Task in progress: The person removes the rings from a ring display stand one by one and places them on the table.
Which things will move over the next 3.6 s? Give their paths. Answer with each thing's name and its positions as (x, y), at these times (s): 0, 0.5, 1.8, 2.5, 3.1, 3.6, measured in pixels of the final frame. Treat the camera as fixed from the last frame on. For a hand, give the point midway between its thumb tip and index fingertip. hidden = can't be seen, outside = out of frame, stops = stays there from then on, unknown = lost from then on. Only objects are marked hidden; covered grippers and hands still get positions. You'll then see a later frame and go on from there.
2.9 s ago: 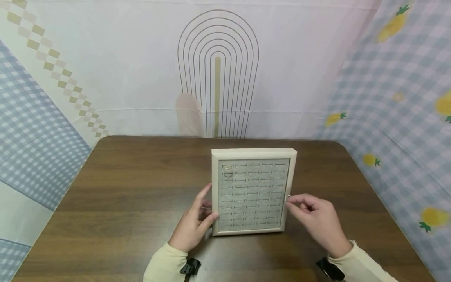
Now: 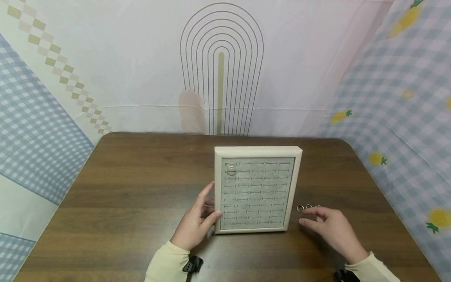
right hand: (301, 215) (297, 212) (253, 187) (235, 177) (230, 176) (233, 178)

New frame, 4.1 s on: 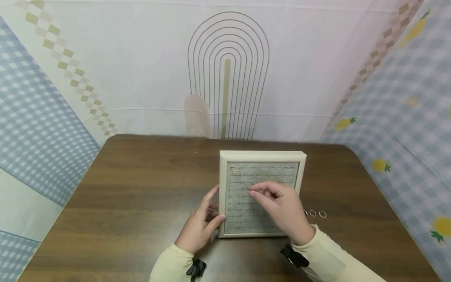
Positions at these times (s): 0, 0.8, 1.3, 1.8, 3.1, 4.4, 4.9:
thin dark ring: (249, 190) (280, 202) (295, 211) (304, 219) (314, 226) hidden hidden
right hand: (251, 191) (282, 203) (295, 213) (305, 220) (315, 226) (313, 223) (307, 217)

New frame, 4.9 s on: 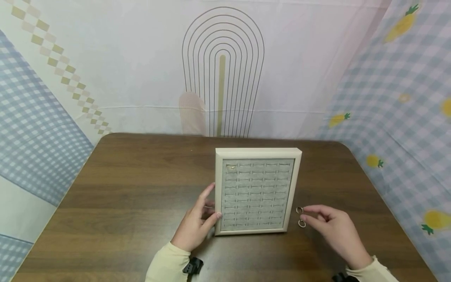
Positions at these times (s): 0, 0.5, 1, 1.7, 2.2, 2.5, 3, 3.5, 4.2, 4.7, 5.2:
gold ring: (233, 167) (233, 167) (233, 167) (233, 167) (231, 169) (230, 171) (231, 173) (241, 178) (263, 184) (279, 192) (300, 199)
right hand: (302, 213) (285, 201) (264, 186) (239, 172) (231, 172) (231, 175) (231, 179) (242, 185) (264, 190) (280, 197) (300, 205)

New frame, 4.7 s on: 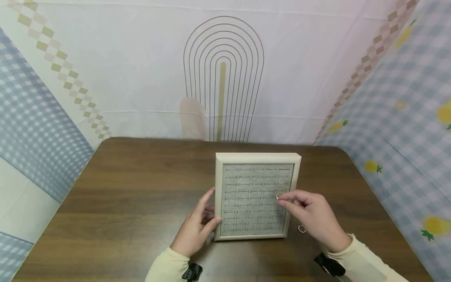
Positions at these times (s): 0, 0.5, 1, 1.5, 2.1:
gold ring: (279, 197) (300, 204) (315, 209) (319, 217) (319, 224)
right hand: (280, 201) (300, 209) (314, 214) (319, 220) (318, 225)

